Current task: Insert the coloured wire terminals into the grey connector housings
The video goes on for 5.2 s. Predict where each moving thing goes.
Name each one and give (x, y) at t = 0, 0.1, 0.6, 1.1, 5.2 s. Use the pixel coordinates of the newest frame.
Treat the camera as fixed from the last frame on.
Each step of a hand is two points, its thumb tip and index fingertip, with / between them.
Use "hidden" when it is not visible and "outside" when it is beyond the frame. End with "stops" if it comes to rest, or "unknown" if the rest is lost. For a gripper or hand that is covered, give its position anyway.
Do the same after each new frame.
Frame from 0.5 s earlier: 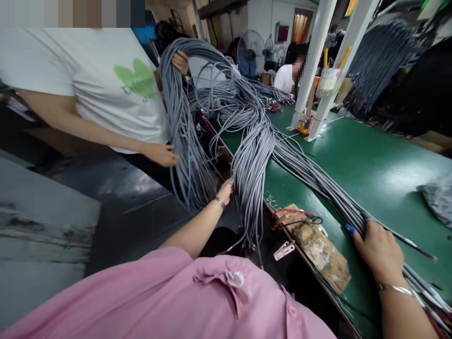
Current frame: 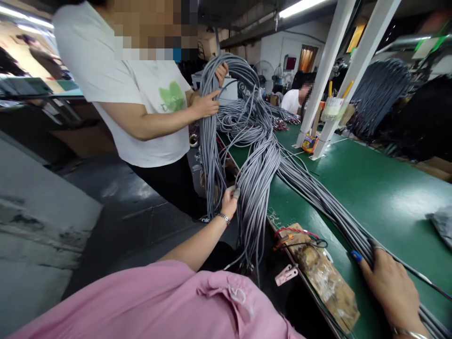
left hand: (241, 191)/(238, 187) (258, 194)/(252, 179) (271, 175)/(270, 159) (255, 166)/(251, 149) unknown
right hand: (362, 256)/(371, 253) (362, 256)/(370, 253) (361, 257)/(370, 249) (362, 258)/(370, 250) (269, 277)/(260, 283)

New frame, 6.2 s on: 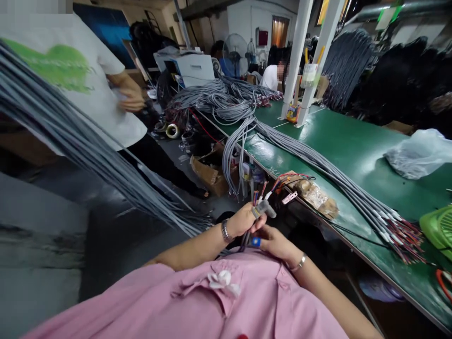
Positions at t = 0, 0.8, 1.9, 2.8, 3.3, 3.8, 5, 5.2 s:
bunch of grey cables with coloured wire ends: (257, 211) (263, 218) (264, 213) (263, 211) (270, 205) stops
left hand: (267, 204)/(270, 221) (274, 220)/(270, 231) (274, 215)/(270, 224) (273, 212)/(268, 221) (281, 206)/(276, 213) (280, 206)/(277, 213) stops
right hand: (260, 237)/(257, 228) (275, 220)/(276, 224) (276, 212)/(276, 215) (292, 209)/(286, 214) (295, 194)/(287, 200) (293, 194)/(287, 199) (294, 195)/(288, 199) (296, 197)/(290, 203)

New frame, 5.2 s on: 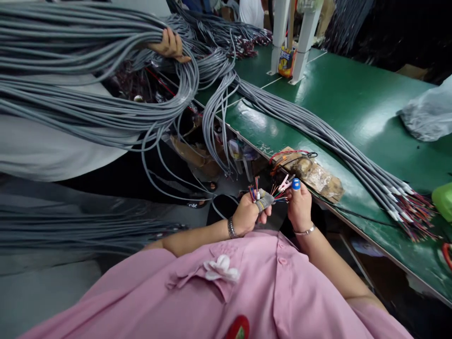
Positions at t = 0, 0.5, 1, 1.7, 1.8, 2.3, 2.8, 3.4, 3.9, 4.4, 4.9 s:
bunch of grey cables with coloured wire ends: (261, 197) (263, 199) (260, 198) (262, 196) (261, 197) (260, 197) (261, 197) (260, 196) (258, 201) (262, 210) (258, 205)
left hand: (273, 197)/(270, 204) (276, 200)/(272, 208) (270, 200)/(269, 205) (274, 198)/(270, 203) (272, 199)/(269, 205) (273, 196)/(269, 203) (274, 196)/(271, 203) (274, 194)/(271, 203) (269, 201)/(266, 209) (278, 218)/(271, 220) (269, 205)/(267, 213)
right hand: (295, 181)/(288, 188) (296, 178)/(286, 184) (295, 180)/(286, 183) (296, 177)/(286, 181) (298, 178)/(286, 182) (296, 179)/(285, 182) (293, 177)/(285, 181) (295, 177)/(286, 182) (293, 188)/(279, 193) (272, 209)/(273, 209) (275, 205)/(276, 207)

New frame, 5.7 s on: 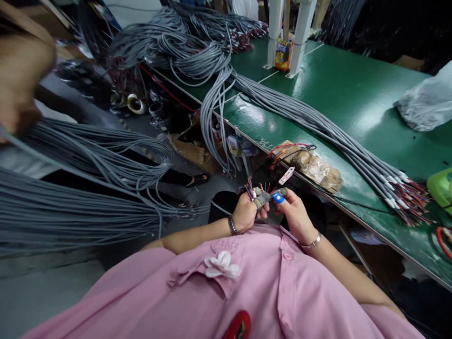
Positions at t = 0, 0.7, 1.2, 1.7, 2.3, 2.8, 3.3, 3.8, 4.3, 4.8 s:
bunch of grey cables with coloured wire ends: (258, 196) (255, 192) (258, 195) (256, 192) (264, 189) (264, 192) stops
left hand: (269, 195)/(265, 202) (267, 191)/(262, 198) (270, 194)/(265, 202) (269, 191)/(264, 196) (280, 193)/(272, 198) (278, 195)/(271, 201) (277, 190)/(271, 197) (272, 191)/(267, 197) stops
right hand: (275, 197)/(275, 198) (286, 198)/(282, 200) (277, 195)/(277, 196) (300, 177)/(286, 183) (296, 169)/(286, 176) (298, 170)/(285, 175) (293, 172)/(284, 176) (295, 171)/(286, 176) (296, 170)/(285, 175) (301, 170)/(285, 175)

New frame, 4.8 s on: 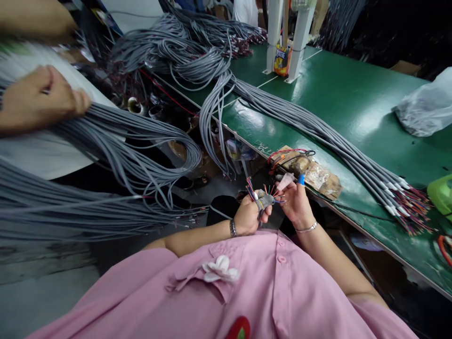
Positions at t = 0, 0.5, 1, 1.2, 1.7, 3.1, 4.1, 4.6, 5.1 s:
bunch of grey cables with coloured wire ends: (259, 198) (258, 195) (258, 195) (257, 196) (257, 204) (248, 202) (260, 204) (255, 202) (263, 198)
left hand: (272, 197)/(266, 202) (271, 193)/(267, 198) (269, 194)/(267, 198) (268, 195)/(265, 199) (270, 204)/(265, 209) (260, 200)/(257, 205) (273, 206)/(267, 209) (271, 205)/(265, 207) (277, 200)/(271, 204)
right hand: (300, 176)/(283, 181) (292, 177)/(285, 180) (292, 176)/(286, 180) (296, 178)/(286, 183) (279, 202)/(277, 203) (261, 198)/(264, 202) (276, 197)/(274, 199) (297, 185)/(284, 191) (293, 177)/(282, 183)

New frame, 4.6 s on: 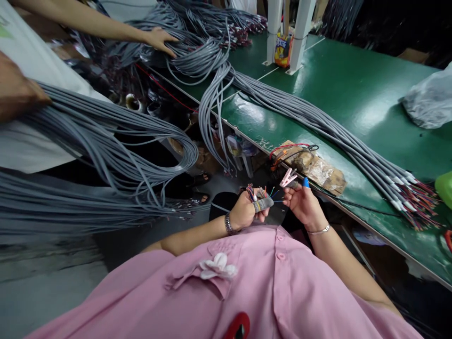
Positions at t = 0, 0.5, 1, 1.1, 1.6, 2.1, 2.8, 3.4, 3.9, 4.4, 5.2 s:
bunch of grey cables with coloured wire ends: (258, 199) (265, 194) (264, 196) (262, 196) (265, 193) (260, 195) (262, 192) (260, 195) (266, 204) (264, 196) (270, 194)
left hand: (274, 201)/(268, 203) (280, 196)/(274, 200) (279, 197)/(273, 202) (277, 196)/(272, 201) (279, 193)/(275, 197) (274, 194)/(269, 197) (275, 190)/(270, 194) (275, 194)/(270, 198) (282, 210)/(275, 215) (278, 196)/(272, 202) (285, 196)/(278, 203)
right hand: (300, 180)/(287, 186) (296, 172)/(285, 178) (300, 170)/(285, 177) (298, 171)/(286, 176) (299, 170)/(287, 176) (297, 172)/(288, 177) (298, 171)/(287, 176) (304, 184)/(289, 190) (279, 199)/(278, 201) (292, 177)/(282, 184) (298, 170)/(287, 179)

